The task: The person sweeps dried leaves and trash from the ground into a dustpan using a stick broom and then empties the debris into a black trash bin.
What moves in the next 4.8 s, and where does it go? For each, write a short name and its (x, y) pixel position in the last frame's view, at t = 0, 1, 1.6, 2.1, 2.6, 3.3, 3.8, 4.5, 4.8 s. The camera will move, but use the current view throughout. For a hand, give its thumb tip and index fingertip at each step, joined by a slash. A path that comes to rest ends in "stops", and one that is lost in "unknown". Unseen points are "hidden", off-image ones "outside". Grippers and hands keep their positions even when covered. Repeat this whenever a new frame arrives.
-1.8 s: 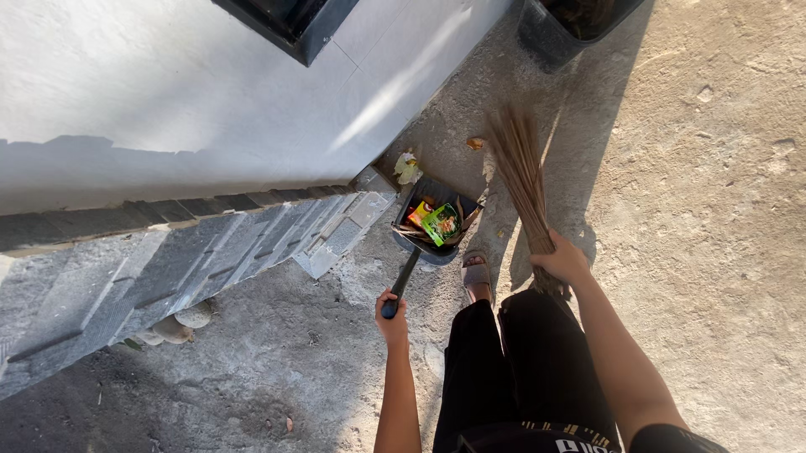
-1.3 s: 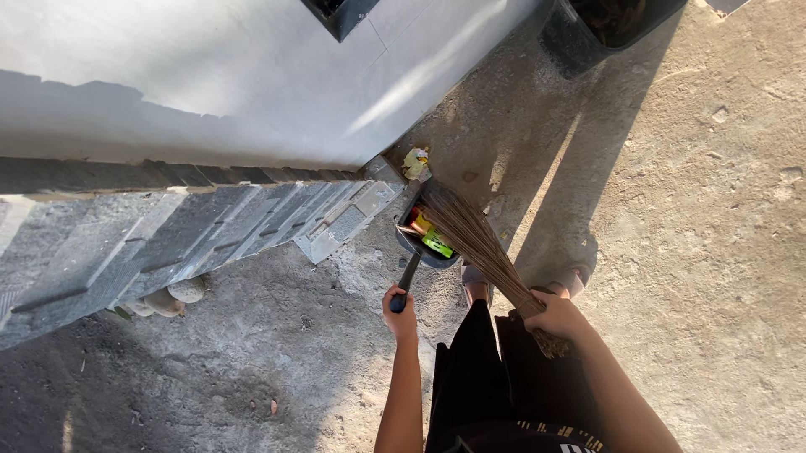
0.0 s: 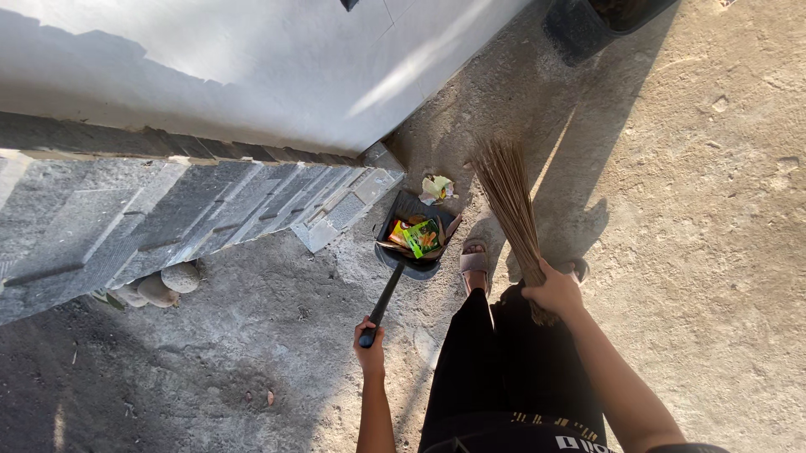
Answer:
brown stick broom: (518, 224) (548, 351) (460, 358) (444, 291) (426, 358) (434, 325) (428, 373) (637, 286) (729, 143)
black long-handled dustpan: (413, 242) (459, 305) (403, 325) (386, 334) (384, 330) (381, 339) (394, 342) (614, 178) (719, 8)
green snack wrapper: (422, 237) (481, 325) (406, 343) (384, 351) (375, 354) (381, 355) (381, 384) (603, 204) (704, 33)
orange snack wrapper: (401, 234) (450, 296) (396, 314) (374, 324) (371, 327) (369, 331) (379, 343) (578, 176) outside
crumpled pale yellow wrapper: (437, 189) (496, 278) (408, 304) (378, 296) (379, 298) (380, 301) hidden hidden hidden
left hand: (384, 321)/(374, 318) (398, 365)/(387, 363) (375, 369)/(366, 370) (378, 388)/(365, 379) (365, 377)/(380, 371) (355, 381)/(368, 374) (380, 412)/(381, 415) (543, 318)/(538, 311) (654, 192)/(631, 164)
right hand: (523, 292)/(537, 251) (548, 416)/(565, 377) (483, 427)/(489, 387) (444, 347)/(459, 307) (453, 427)/(461, 381) (433, 384)/(451, 354) (447, 449)/(460, 401) (624, 414)/(652, 351) (716, 286)/(735, 225)

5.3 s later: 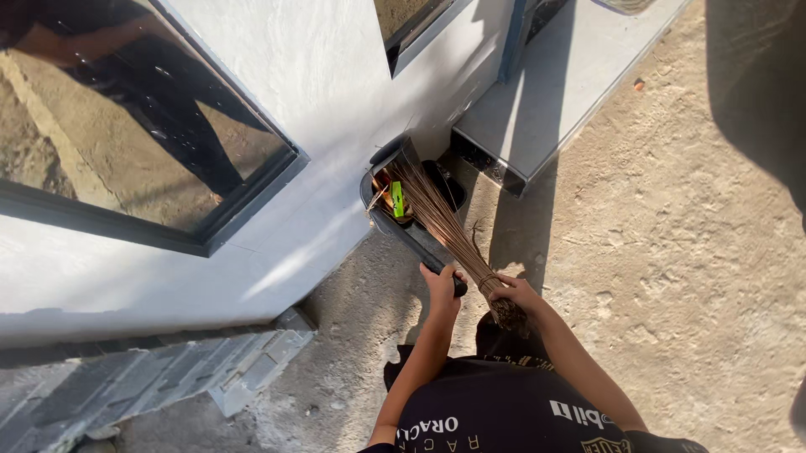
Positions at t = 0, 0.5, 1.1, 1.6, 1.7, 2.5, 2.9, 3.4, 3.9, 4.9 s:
brown stick broom: (450, 233) (524, 209) (528, 203) (515, 209) (522, 208) (528, 194) (537, 197) (554, 199) (578, 182) (562, 178)
black long-handled dustpan: (397, 195) (421, 179) (431, 168) (422, 175) (419, 171) (428, 145) (426, 145) (425, 163) (418, 156) (423, 162)
green snack wrapper: (397, 199) (430, 193) (442, 184) stops
orange snack wrapper: (382, 191) (433, 180) hidden hidden hidden hidden hidden hidden hidden hidden
left hand: (454, 264)/(419, 259) (519, 268)/(475, 260) (531, 280)/(489, 267) (527, 289)/(486, 275) (532, 291)/(489, 278) (549, 297)/(508, 277) (534, 298)/(500, 274) (527, 297)/(491, 274) (516, 288)/(479, 265) (500, 298)/(456, 285)
right hand: (489, 294)/(488, 274) (568, 238)/(554, 240) (603, 218)/(581, 230) (573, 217)/(554, 231) (573, 215)/(554, 229) (574, 211)/(558, 221) (590, 210)/(569, 224) (651, 226)/(611, 235) (707, 214)/(655, 228) (642, 204)/(609, 211)

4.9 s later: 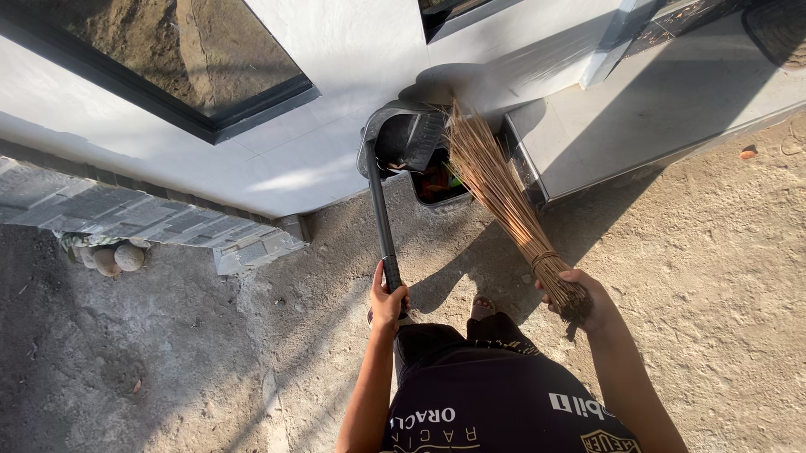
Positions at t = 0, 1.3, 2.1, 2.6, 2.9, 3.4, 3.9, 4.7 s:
brown stick broom: (513, 214) (495, 235) (430, 259) (436, 254) (459, 251) (428, 245) (460, 250) (251, 373)
black long-handled dustpan: (399, 141) (419, 110) (324, 172) (369, 146) (368, 135) (363, 148) (313, 153) (203, 364)
left hand: (405, 290)/(380, 262) (434, 296)/(410, 261) (388, 310)/(359, 287) (401, 311)/(375, 277) (404, 308)/(376, 273) (401, 306)/(374, 275) (383, 308)/(349, 280) (265, 435)/(268, 431)
right hand: (563, 273)/(543, 265) (532, 279)/(520, 279) (494, 297)/(470, 297) (461, 309)/(455, 291) (472, 304)/(470, 291) (448, 296)/(444, 290) (459, 307)/(461, 292) (283, 370)/(283, 381)

